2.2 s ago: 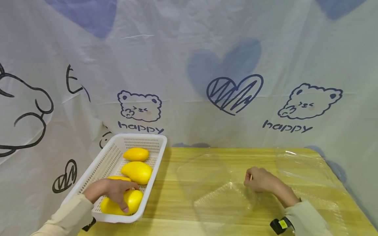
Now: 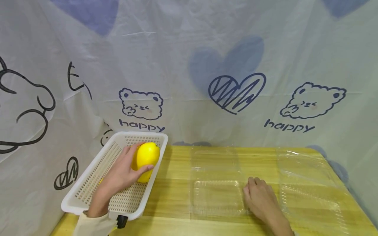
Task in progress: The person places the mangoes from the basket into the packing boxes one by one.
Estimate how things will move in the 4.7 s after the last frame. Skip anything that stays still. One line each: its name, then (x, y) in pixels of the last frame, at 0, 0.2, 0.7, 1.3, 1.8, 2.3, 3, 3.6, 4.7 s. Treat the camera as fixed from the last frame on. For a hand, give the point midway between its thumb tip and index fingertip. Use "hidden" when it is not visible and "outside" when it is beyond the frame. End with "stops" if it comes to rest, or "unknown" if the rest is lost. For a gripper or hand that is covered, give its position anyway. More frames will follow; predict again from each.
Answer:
large yellow mango: (145, 159) (147, 154) (153, 148) (169, 151) (189, 159) (199, 164) (213, 176) (219, 187) (220, 198)
left hand: (150, 152) (150, 147) (155, 140) (171, 142) (189, 149) (202, 156) (215, 168) (222, 178) (226, 189)

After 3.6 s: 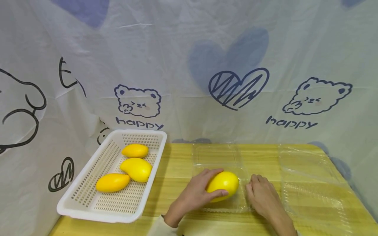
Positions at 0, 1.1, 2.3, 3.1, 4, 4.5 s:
large yellow mango: (220, 187) (221, 197) (220, 195) stops
left hand: (223, 177) (227, 189) (221, 190) (184, 171) (136, 160) (130, 165)

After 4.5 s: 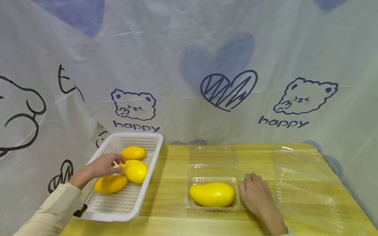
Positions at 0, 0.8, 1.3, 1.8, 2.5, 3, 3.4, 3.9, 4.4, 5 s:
small orange mango: (110, 184) (110, 185) (109, 185) (109, 183) (112, 172) (116, 157) (125, 148) (135, 147) (148, 148) (166, 150)
left hand: (128, 166) (120, 180) (120, 179) (119, 175) (122, 166) (127, 152) (134, 144) (142, 138) (155, 136) (172, 142)

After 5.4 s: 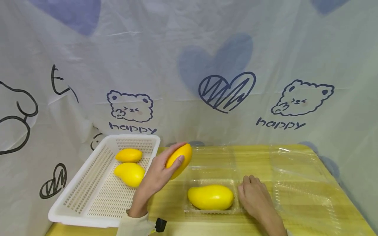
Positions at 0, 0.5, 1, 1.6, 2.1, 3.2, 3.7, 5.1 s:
small orange mango: (179, 160) (186, 161) (196, 167) (204, 174) (206, 178) (206, 180) stops
left hand: (183, 148) (192, 155) (198, 163) (204, 169) (206, 172) (207, 175) (206, 175) (186, 158)

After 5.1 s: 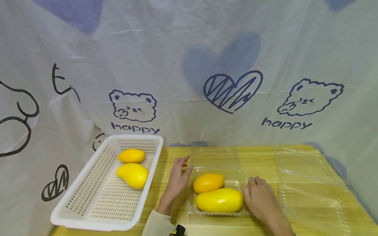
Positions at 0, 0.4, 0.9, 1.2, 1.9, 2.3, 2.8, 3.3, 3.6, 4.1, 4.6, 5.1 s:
large yellow mango: (219, 201) (219, 201) (219, 201) (219, 201) (219, 201) (219, 201) (219, 201) (216, 197) (216, 194) (212, 186) (213, 181) (213, 176)
small orange mango: (209, 183) (209, 183) (209, 183) (209, 183) (209, 183) (209, 183) (209, 183) (206, 180) (205, 177) (204, 170) (203, 167) (204, 163)
clear plastic clamshell box: (217, 184) (217, 184) (217, 183) (218, 184) (217, 183) (217, 180) (215, 180) (215, 179) (214, 179) (213, 175) (212, 172) (212, 168)
left hand: (190, 159) (188, 161) (190, 161) (190, 160) (190, 159) (189, 156) (188, 154) (188, 152) (187, 152) (187, 151) (189, 156) (188, 161)
right hand: (243, 185) (243, 185) (243, 185) (243, 185) (243, 185) (243, 185) (241, 184) (240, 180) (239, 178) (236, 173) (235, 169) (234, 164)

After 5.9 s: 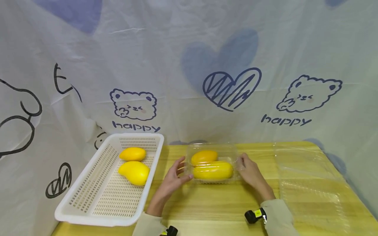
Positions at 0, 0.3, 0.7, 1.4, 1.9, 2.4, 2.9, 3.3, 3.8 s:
left hand: (188, 163) (185, 161) (185, 163) (185, 165) (196, 164) (225, 183) (230, 178) (232, 174) (232, 173)
right hand: (234, 157) (235, 158) (236, 161) (238, 165) (237, 166) stops

